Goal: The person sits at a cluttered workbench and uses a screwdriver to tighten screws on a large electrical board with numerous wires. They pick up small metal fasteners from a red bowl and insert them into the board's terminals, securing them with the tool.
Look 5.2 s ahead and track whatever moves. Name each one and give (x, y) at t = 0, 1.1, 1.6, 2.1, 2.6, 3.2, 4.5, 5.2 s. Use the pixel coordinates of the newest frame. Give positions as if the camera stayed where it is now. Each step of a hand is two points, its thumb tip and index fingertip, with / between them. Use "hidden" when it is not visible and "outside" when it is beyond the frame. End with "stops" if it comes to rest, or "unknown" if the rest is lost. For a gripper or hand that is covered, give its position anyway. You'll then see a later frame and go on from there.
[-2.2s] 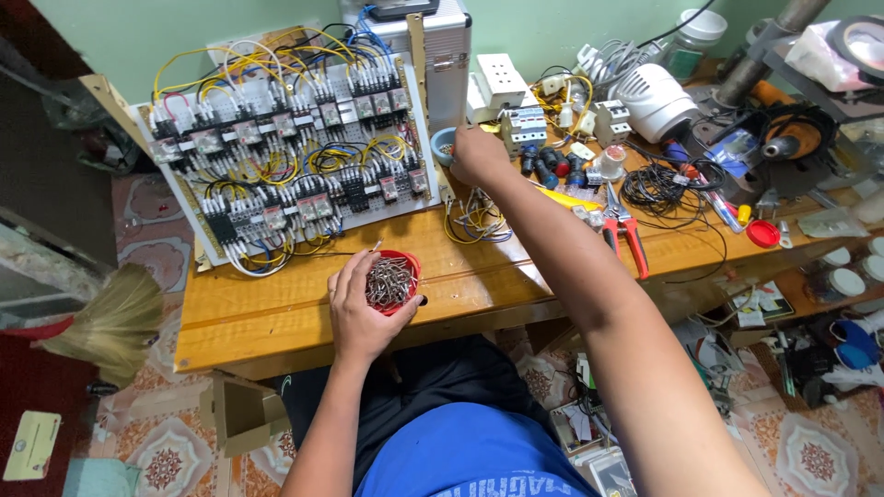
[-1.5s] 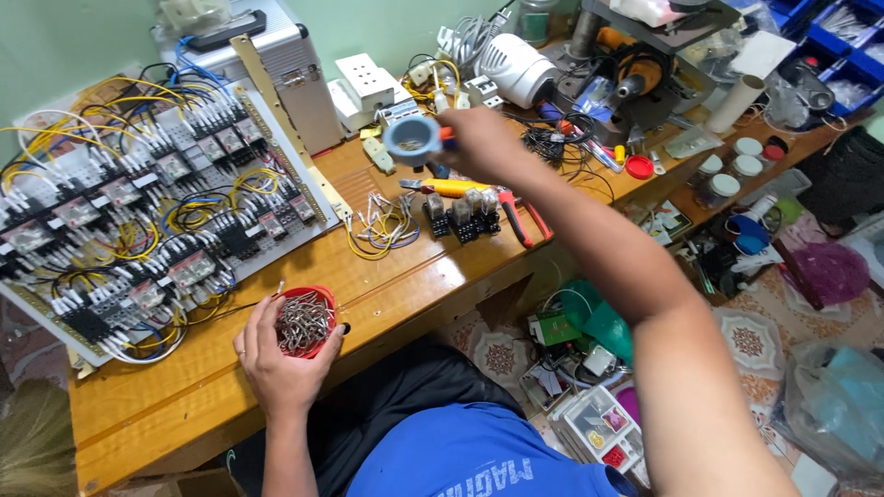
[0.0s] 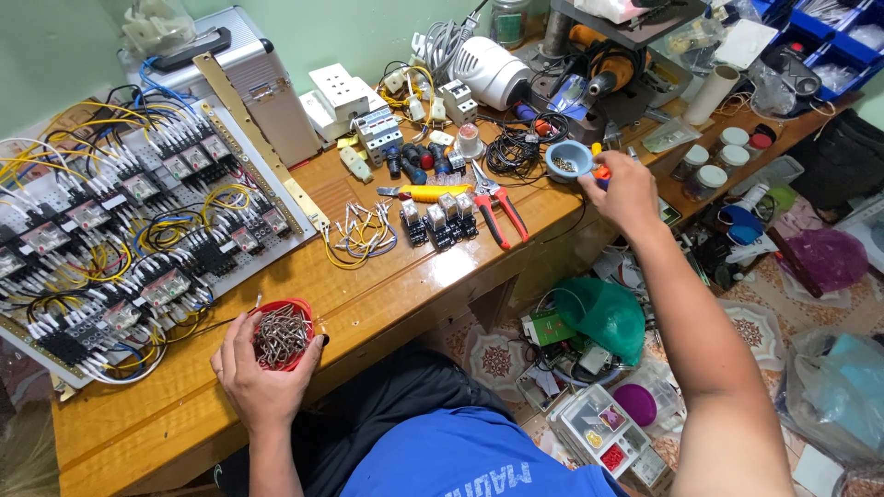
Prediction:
red bowl of metal fasteners: (282, 335) (510, 253) (581, 157) (562, 147) (521, 185) stops
small blue bowl: (568, 160) (552, 181) stops
orange and blue screwdriver: (602, 177) (565, 234) (633, 165) (618, 149) (490, 195) (185, 305) (184, 314) hidden
left hand: (318, 338)/(257, 316) (419, 323)/(369, 272) (330, 303)/(299, 287) (329, 306)/(313, 297) (251, 287)/(242, 282) (201, 313)/(192, 309) (220, 310)/(213, 295) (239, 319)/(202, 298)
right hand: (581, 179)/(597, 162) (532, 242)/(529, 221) (606, 154)/(610, 148) (593, 136)/(601, 133) unknown

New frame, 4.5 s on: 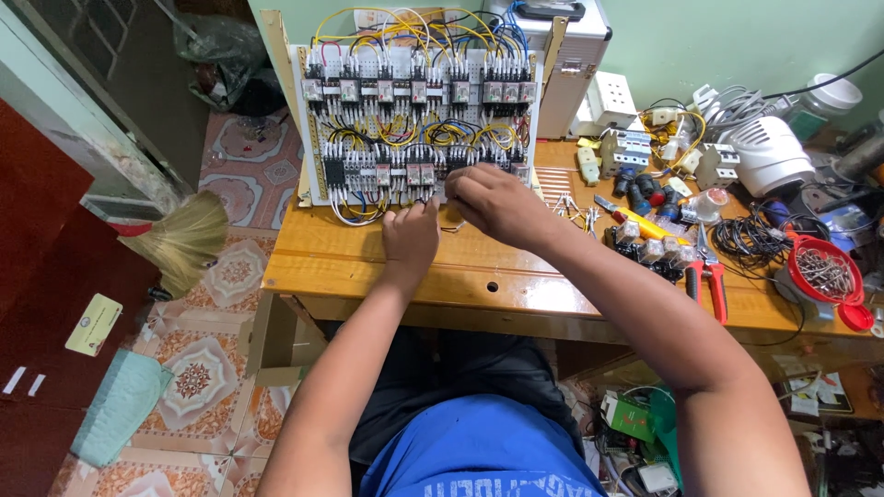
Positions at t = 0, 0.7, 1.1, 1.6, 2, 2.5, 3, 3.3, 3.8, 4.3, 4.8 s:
orange and blue screwdriver: (453, 202) hidden hidden hidden hidden hidden hidden hidden (439, 186) (431, 184) hidden
left hand: (431, 214)/(435, 200) (447, 230)/(430, 198) (454, 234)/(431, 201) (452, 233)/(439, 234) (450, 226)/(434, 224) (425, 223)/(431, 234) (440, 225)/(441, 237) (439, 224)/(436, 228) (430, 212)/(424, 204) (422, 221)/(417, 218) (423, 212)/(415, 222)
right hand: (447, 200)/(451, 195) (442, 196)/(449, 193) (439, 199)/(443, 197) (426, 210)/(426, 205) (435, 209)/(418, 198) (432, 213)/(421, 204) (436, 206)/(418, 192) (441, 201)/(424, 188) (445, 207)/(433, 190) (441, 201)/(429, 187) (446, 197)/(434, 182)

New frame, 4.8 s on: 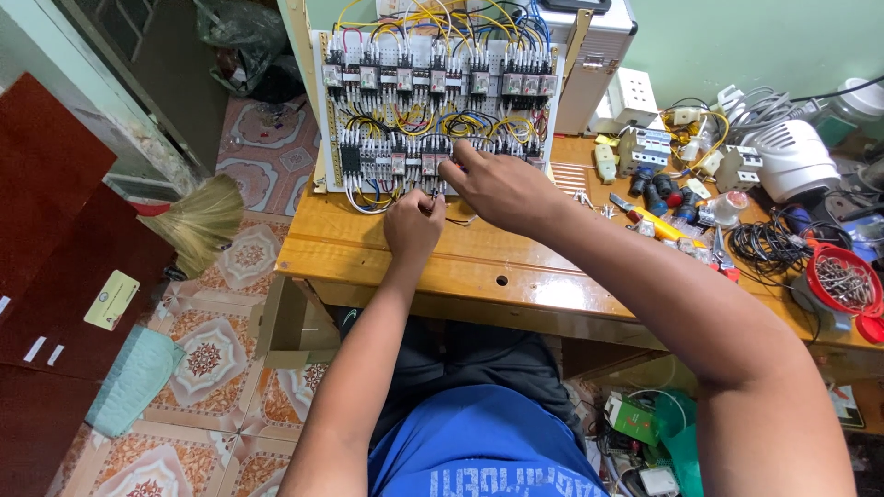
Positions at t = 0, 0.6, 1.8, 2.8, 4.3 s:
left hand: (439, 201)/(431, 211) (438, 202)/(435, 205) (431, 209)/(432, 207) (469, 224)/(467, 229) (442, 215)/(438, 212)
right hand: (464, 186)/(452, 170) (465, 198)/(461, 187) (427, 215)/(423, 203) (438, 201)/(425, 185) (439, 191)/(412, 178)

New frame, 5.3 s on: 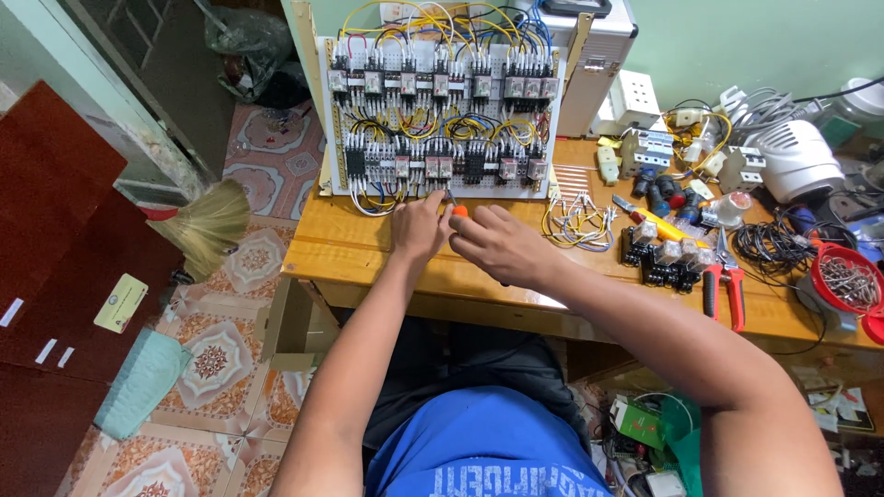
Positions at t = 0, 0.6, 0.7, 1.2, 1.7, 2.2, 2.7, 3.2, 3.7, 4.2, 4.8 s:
orange and blue screwdriver: (457, 210) (451, 199) (450, 199) hidden hidden hidden (448, 187) (443, 188) (455, 195) (467, 202) (458, 199)
left hand: (450, 207)/(444, 197) (448, 207)/(444, 201) (445, 210)/(443, 201) (439, 216)/(440, 210) (437, 211)/(439, 215) (437, 205)/(432, 208) (432, 208)/(428, 200) (430, 207)/(427, 196) (434, 204)/(433, 208) stops
right hand: (459, 243)/(456, 238) (460, 219)/(464, 220) (455, 213)/(461, 213) (439, 222)/(430, 202) (447, 204)/(434, 198) (452, 208)/(440, 198) (455, 205)/(441, 186) (454, 205)/(433, 188) (452, 202)/(455, 198) (456, 202)/(459, 192) (449, 206)/(451, 197)

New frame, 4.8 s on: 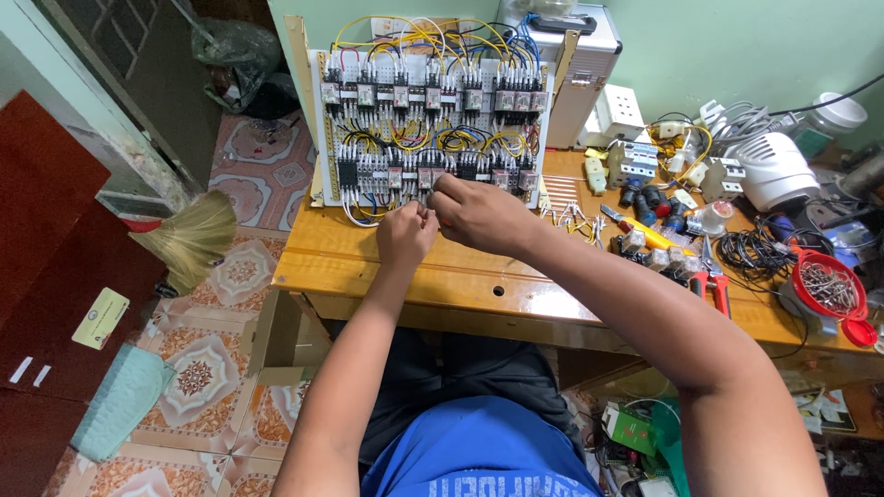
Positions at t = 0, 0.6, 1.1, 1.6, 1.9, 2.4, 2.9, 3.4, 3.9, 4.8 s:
left hand: (427, 215)/(422, 224) (426, 214)/(422, 224) (425, 217)/(420, 226) (426, 222)/(422, 227) (427, 220)/(425, 224) (417, 265)/(416, 266) (428, 227)/(428, 228) (416, 211)/(415, 211) (412, 211)/(412, 216) (418, 208)/(416, 207)
right hand: (441, 218)/(443, 209) (446, 214)/(447, 204) (432, 211)/(422, 206) (423, 211)/(404, 198) (415, 222)/(410, 214) (430, 210)/(412, 196) (424, 207)/(423, 197) (429, 203)/(417, 194) (430, 205)/(423, 201) (425, 204)/(428, 197)

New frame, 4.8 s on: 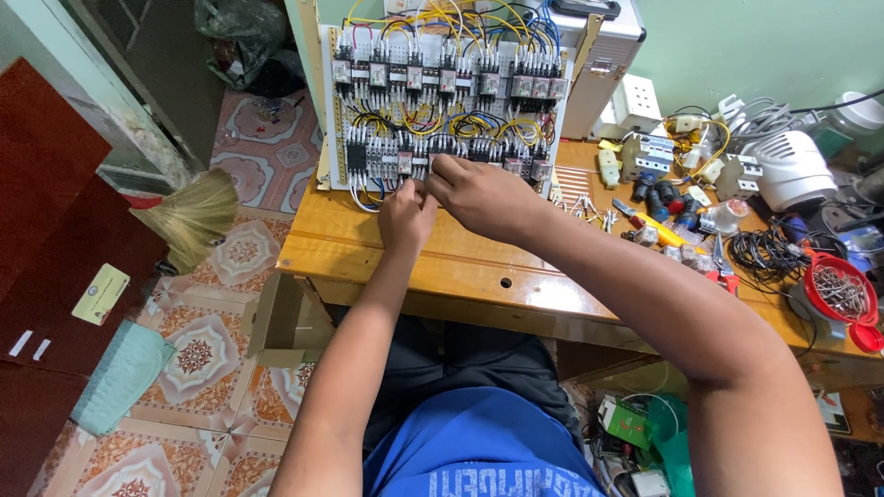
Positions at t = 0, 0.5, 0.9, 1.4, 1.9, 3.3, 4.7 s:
orange and blue screwdriver: hidden hidden hidden (428, 186) hidden (424, 196) (460, 217)
left hand: (427, 197)/(425, 195) (426, 208)/(421, 200) (438, 215)/(430, 203) (441, 214)/(433, 202) (432, 207)/(426, 193) (436, 206)/(423, 192) (470, 232)/(470, 203)
right hand: (437, 193)/(441, 186) (421, 214)/(419, 207) (427, 202)/(415, 196) (443, 198)/(424, 189) (424, 202)/(420, 188) (440, 205)/(444, 183) (465, 202)/(468, 205)

